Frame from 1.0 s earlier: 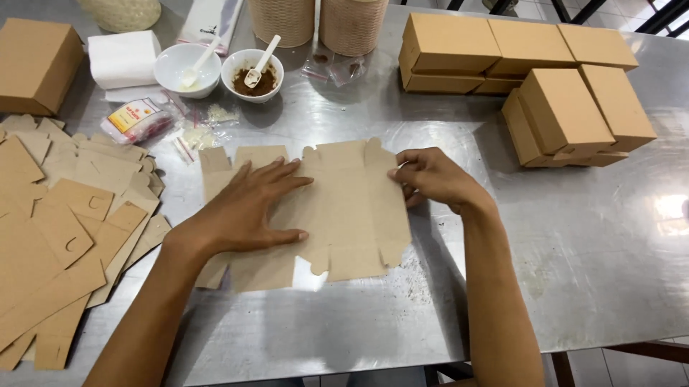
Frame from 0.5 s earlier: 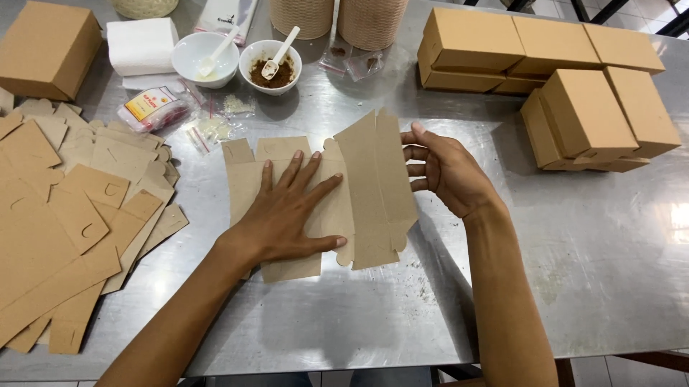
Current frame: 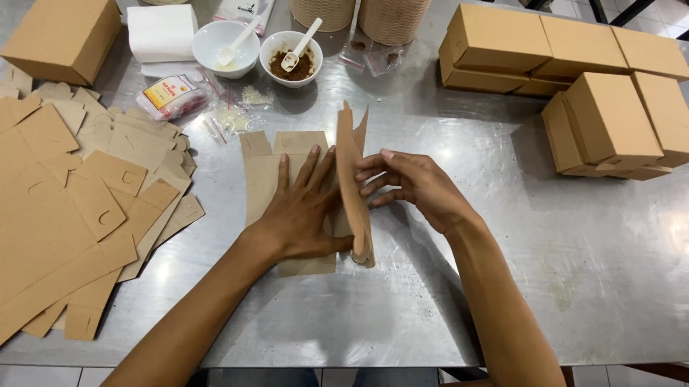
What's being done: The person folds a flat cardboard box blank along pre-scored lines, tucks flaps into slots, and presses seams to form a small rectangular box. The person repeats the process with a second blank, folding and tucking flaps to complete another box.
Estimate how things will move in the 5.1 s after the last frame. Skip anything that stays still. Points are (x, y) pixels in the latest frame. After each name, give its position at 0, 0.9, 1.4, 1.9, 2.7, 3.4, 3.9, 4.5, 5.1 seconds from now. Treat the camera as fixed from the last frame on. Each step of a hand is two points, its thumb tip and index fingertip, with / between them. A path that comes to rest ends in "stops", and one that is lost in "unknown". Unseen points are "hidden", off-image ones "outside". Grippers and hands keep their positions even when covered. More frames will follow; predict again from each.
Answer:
left hand: (352, 245)/(355, 179) (362, 238)/(349, 168) stops
right hand: (384, 151)/(358, 167) (369, 170)/(368, 153) (355, 244)/(371, 139) (354, 190)/(380, 131) (352, 211)/(379, 135) (348, 218)/(386, 127) (353, 183)/(399, 120) (352, 212)/(389, 126) (353, 232)/(382, 131)

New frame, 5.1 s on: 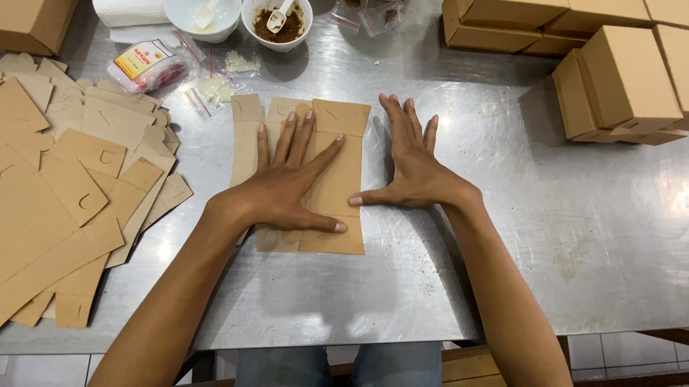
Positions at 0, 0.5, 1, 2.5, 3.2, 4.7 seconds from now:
left hand: (347, 235)/(342, 141) (347, 236)/(341, 141) (346, 236)/(341, 141) (346, 236)/(340, 141) (344, 235)/(339, 142) (305, 118)/(304, 118)
right hand: (350, 210)/(380, 98) (355, 161)/(379, 125) (357, 155)/(380, 130) (357, 143)/(383, 99) (345, 191)/(376, 101) (385, 132)/(384, 143)

